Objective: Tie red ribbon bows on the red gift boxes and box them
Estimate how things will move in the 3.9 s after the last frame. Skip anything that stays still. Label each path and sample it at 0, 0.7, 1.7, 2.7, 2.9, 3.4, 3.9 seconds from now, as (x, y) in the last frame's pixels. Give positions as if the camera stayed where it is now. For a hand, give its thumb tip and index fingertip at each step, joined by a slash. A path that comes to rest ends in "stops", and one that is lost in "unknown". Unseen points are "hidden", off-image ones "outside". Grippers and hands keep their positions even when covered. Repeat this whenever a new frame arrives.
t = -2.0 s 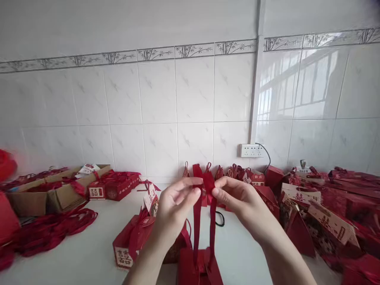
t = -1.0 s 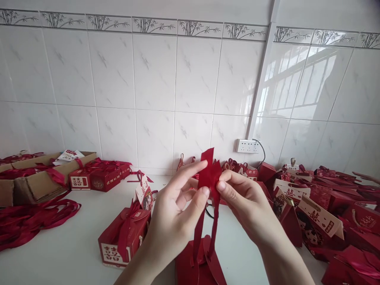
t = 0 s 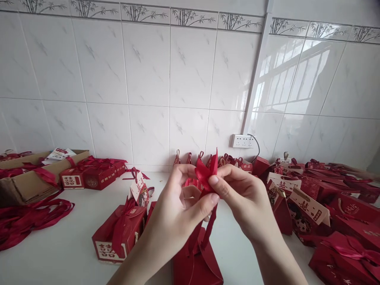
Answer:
red gift box with rope handles: (197, 260) (197, 260) (197, 260) (197, 260) (197, 260) (197, 260) (195, 283)
red satin ribbon: (207, 178) (201, 180) (198, 186) (192, 185) (196, 186) (194, 234) (194, 253)
left hand: (217, 191)/(206, 178) (197, 172)/(196, 184) (200, 177)/(200, 189) (191, 173)/(190, 186) (194, 172)/(196, 185) (140, 210)/(137, 216) (106, 260)/(99, 265)
right hand: (209, 177)/(211, 188) (210, 173)/(207, 184) (199, 200)/(200, 196) (197, 194)/(194, 189) (203, 180)/(211, 160) (260, 226)/(267, 210) (273, 258)/(277, 240)

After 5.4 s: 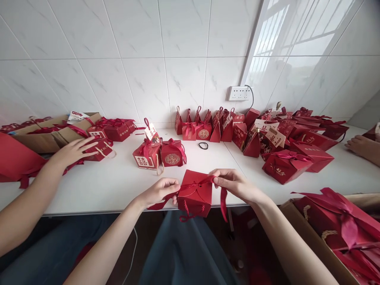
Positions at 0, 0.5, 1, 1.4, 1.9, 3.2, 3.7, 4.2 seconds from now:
red gift box with rope handles: (195, 193) (199, 197) stops
left hand: (183, 186)/(174, 195) (184, 186)/(178, 192) (188, 181)/(187, 188) (196, 172)/(200, 173) (185, 183)/(185, 183) (194, 181)/(193, 182) (201, 184)/(199, 188) (197, 177)/(198, 189)
right hand: (213, 179)/(213, 185) (198, 177)/(192, 179) (197, 180)/(196, 176) (197, 182)/(199, 172) (195, 180)/(198, 172) (198, 178)/(202, 172) (202, 180)/(203, 173) (200, 180)/(202, 181)

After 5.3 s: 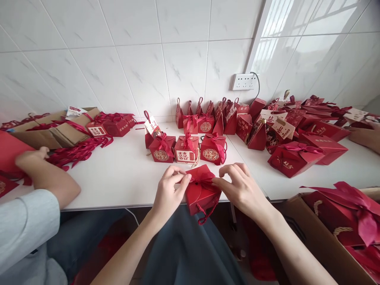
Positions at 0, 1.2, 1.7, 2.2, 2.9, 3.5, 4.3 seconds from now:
red gift box with rope handles: (202, 191) (202, 191) (200, 189) (200, 189) (185, 187) (191, 187) (192, 186)
red satin ribbon: (201, 179) (200, 181) (199, 180) (199, 180) (180, 181) (190, 176) (190, 179)
left hand: (189, 175)/(188, 187) (187, 182)/(188, 191) (181, 179)/(182, 187) (180, 180)/(182, 188) (150, 187)/(148, 176) (174, 183)/(171, 180) (180, 190)/(185, 195)
right hand: (221, 178)/(216, 182) (211, 177)/(220, 191) (215, 178)/(222, 189) (219, 182)/(225, 193) (218, 193)/(214, 198) (211, 182)/(210, 185) (199, 197)/(201, 198)

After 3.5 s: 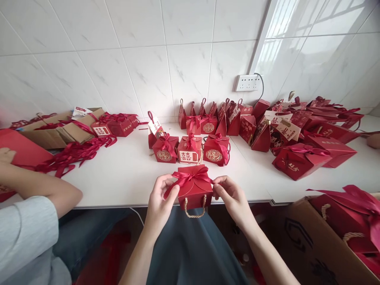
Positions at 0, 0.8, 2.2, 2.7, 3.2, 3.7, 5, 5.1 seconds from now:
left hand: (178, 183)/(175, 180) (184, 190)/(189, 196) (196, 174)/(193, 178) (196, 174)/(193, 178) (178, 165)/(177, 171) (182, 173)/(179, 180) (184, 173)/(182, 177) (183, 172)/(182, 176)
right hand: (215, 182)/(213, 186) (202, 197)/(205, 199) (178, 215)/(182, 222) (185, 208)/(195, 223) (219, 174)/(221, 180) (203, 168)/(208, 174) stops

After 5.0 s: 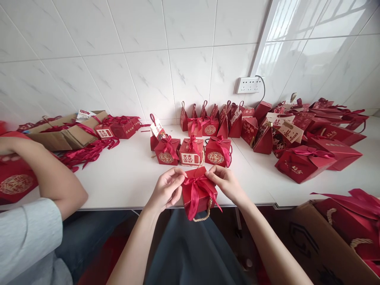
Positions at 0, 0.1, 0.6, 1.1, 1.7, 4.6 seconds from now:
red satin ribbon: (195, 182) (195, 182) (196, 184) (195, 184) (195, 184) (203, 185)
left hand: (186, 176)/(184, 179) (185, 174)/(184, 178) (184, 178)/(183, 181) (182, 177)/(172, 194) (183, 178)/(176, 192) (196, 189)/(199, 174)
right hand: (205, 171)/(211, 179) (205, 171)/(211, 179) (204, 172)/(210, 180) (207, 174)/(211, 180) (208, 169)/(211, 178) (229, 207)/(217, 168)

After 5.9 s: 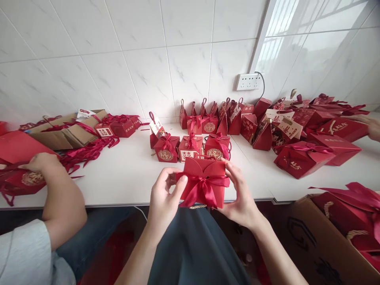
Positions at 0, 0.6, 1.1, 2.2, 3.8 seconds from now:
red gift box with rope handles: (203, 183) (221, 193) (221, 194) (354, 201) outside
red satin ribbon: (202, 183) (223, 197) (223, 198) hidden outside
left hand: (183, 175)/(182, 176) (212, 234)/(235, 234) (214, 232)/(234, 235) (225, 181)/(225, 175) (226, 184)/(227, 178)
right hand: (210, 197)/(227, 163) (220, 209)/(262, 176) (220, 208)/(261, 177) outside/(336, 192) outside

